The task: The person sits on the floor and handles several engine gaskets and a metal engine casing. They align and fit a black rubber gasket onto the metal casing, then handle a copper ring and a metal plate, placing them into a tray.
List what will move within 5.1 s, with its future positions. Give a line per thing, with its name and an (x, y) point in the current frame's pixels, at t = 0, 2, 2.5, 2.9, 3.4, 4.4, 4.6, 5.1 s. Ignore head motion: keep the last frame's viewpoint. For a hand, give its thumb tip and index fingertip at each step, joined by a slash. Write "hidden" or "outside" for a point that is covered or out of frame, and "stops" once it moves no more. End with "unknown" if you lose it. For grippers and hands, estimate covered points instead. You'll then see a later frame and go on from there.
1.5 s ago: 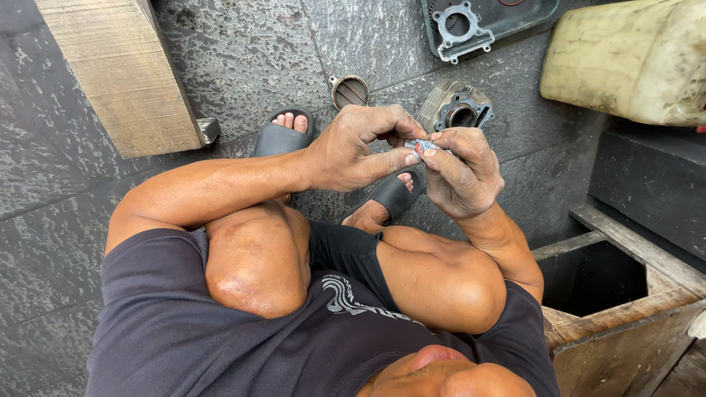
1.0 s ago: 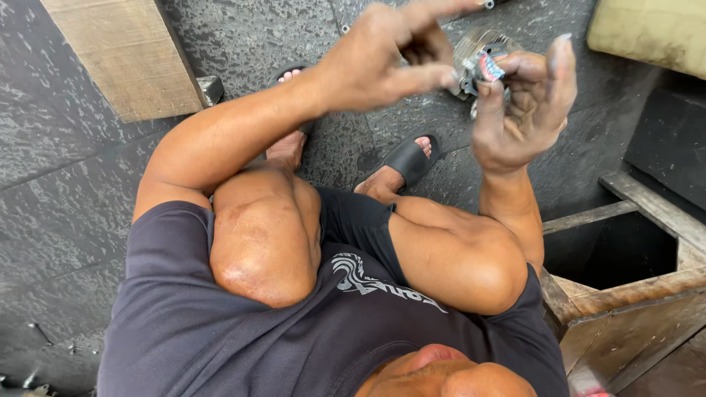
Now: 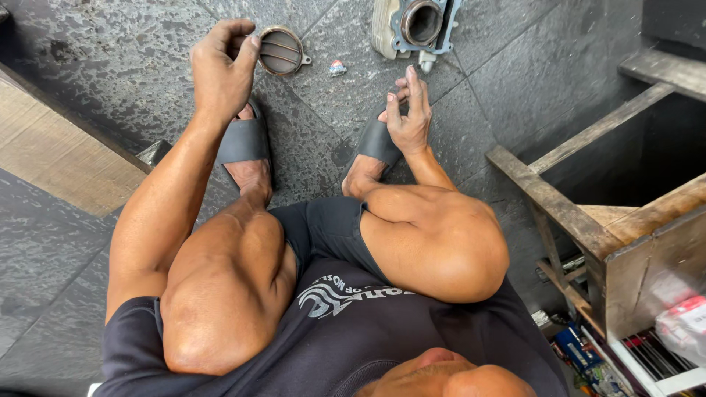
grey cylinder head gasket: outside outside outside outside outside outside (287, 2) (267, 8)
left hand: (255, 35)/(250, 22) (209, 49)/(209, 44) (225, 35)/(225, 30) (209, 12)/(228, 18) (232, 24)/(233, 21) (289, 28)/outside (274, 84)/outside (303, 104)/outside
right hand: (388, 88)/(409, 52) outside (456, 27)/(536, 13) (463, 27)/(526, 1) outside (336, 57)/outside (340, 103)/outside (418, 116)/(369, 64)

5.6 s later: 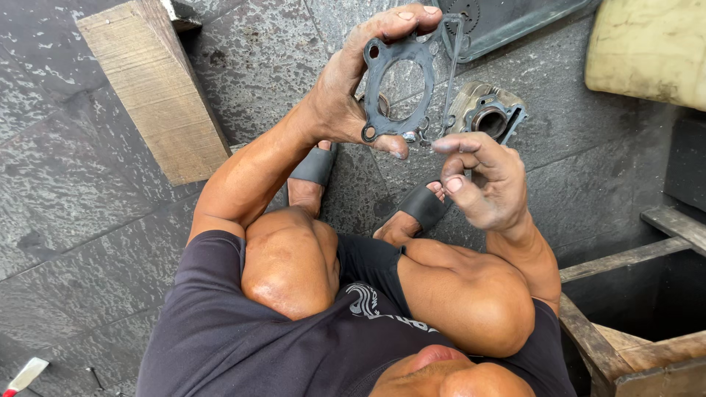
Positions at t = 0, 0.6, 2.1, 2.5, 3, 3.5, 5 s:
grey cylinder head gasket: (408, 85) (407, 87) (399, 85) (427, 44) (412, 65) (418, 86) (422, 121)
left hand: (399, 162)/(408, 25) (400, 161)/(409, 27) (398, 159)/(394, 28) (424, 107)/outside (407, 131)/outside (407, 159)/(416, 28) (399, 183)/(435, 48)
right hand: (450, 173)/(440, 142) (431, 169)/(424, 137) (428, 165)/(446, 123) (437, 149)/(450, 104) (443, 181)/(468, 127) (424, 198)/(422, 117) (446, 184)/(445, 82)

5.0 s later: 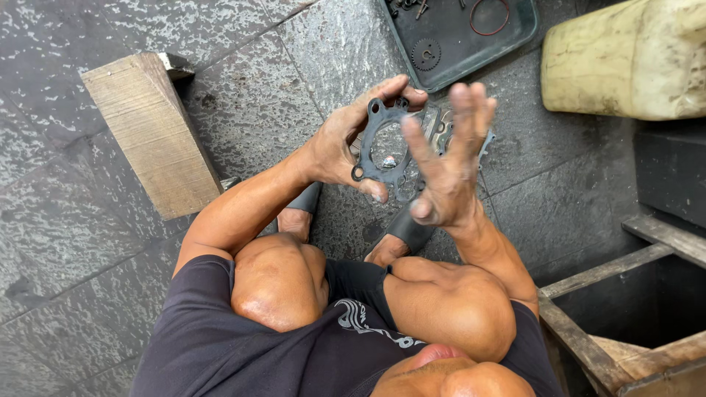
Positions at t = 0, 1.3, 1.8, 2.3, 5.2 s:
finned metal engine cylinder block: (455, 137) (455, 137) (455, 137) (445, 149) hidden
right hand: (421, 200)/(412, 110) (467, 177)/(463, 173) (441, 199)/(496, 178) (437, 190)/(441, 131) (389, 175)/(385, 139)

